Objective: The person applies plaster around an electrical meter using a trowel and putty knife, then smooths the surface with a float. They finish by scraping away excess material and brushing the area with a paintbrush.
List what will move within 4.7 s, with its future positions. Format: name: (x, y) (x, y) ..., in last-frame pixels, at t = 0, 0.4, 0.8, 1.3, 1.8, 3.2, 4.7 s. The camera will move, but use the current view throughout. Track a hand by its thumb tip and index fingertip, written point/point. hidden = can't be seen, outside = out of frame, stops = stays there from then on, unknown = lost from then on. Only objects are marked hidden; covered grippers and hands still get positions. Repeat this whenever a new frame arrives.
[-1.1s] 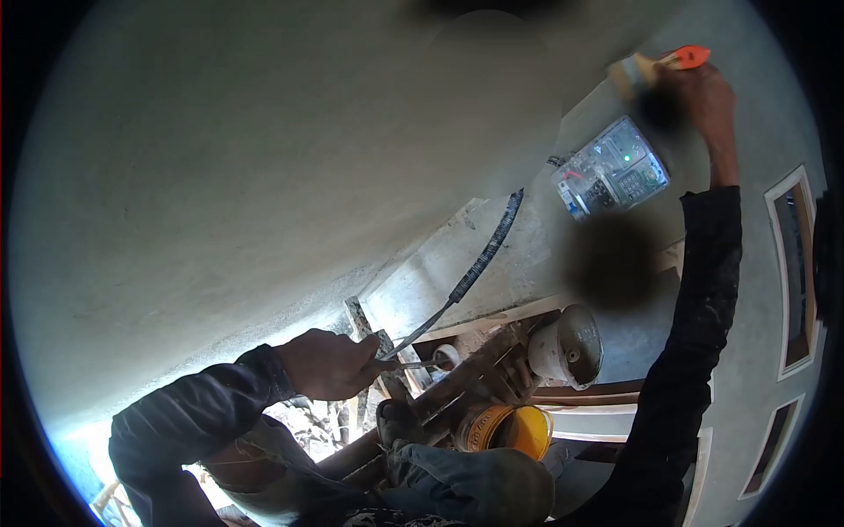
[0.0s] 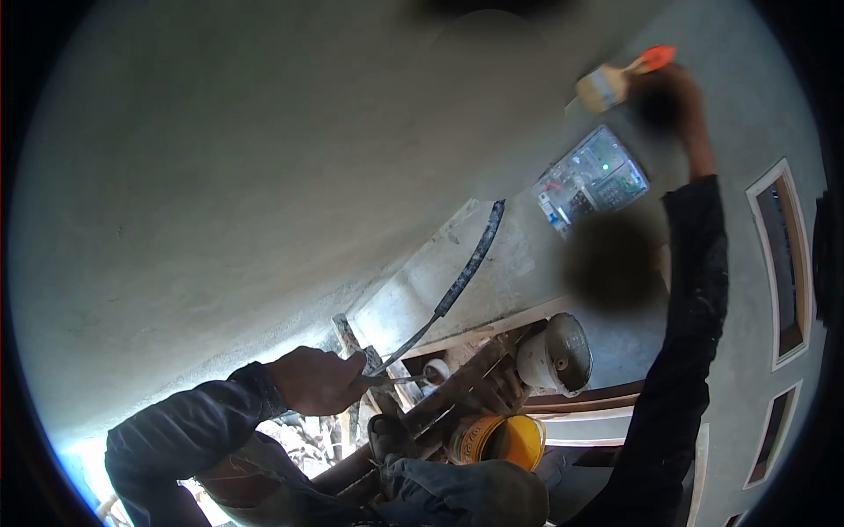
paintbrush with orange-tipped handle: (621, 79) (660, 67) (645, 67) (629, 76) (644, 74) (645, 79) (568, 451)
small metal trowel: (389, 381) (387, 384) (385, 384) (384, 383) (387, 385) (385, 384) (366, 386)
left hand: (367, 388)/(348, 369) (362, 388)/(346, 377) (363, 390)/(344, 378) (364, 387)/(346, 373) (366, 391)/(348, 376) (367, 390)/(346, 376) (343, 383)/(328, 374)
right hand: (633, 75)/(641, 69) (661, 65)/(670, 61) (647, 63)/(657, 58) (636, 70)/(646, 65) (653, 71)/(661, 72) (654, 74)/(662, 71) (583, 442)/(576, 447)

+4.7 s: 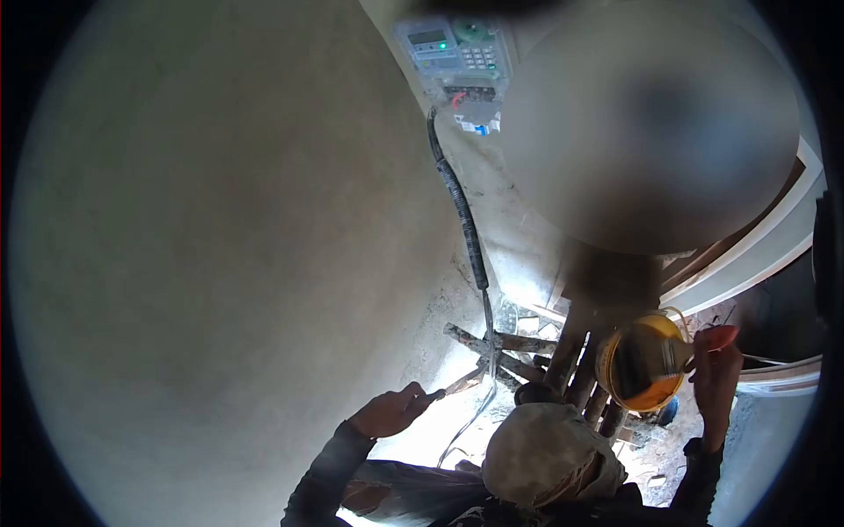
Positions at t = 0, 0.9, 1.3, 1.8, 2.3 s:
paintbrush with orange-tipped handle: (687, 352) (390, 67) (373, 45) (364, 39) (631, 270)
small metal trowel: (454, 387) (438, 393) (440, 397) (440, 394) (445, 381)
right hand: (700, 333)/(698, 340) (404, 120)/(410, 73) (390, 102)/(389, 55) (371, 101)/(379, 43) (654, 307)/(653, 288)

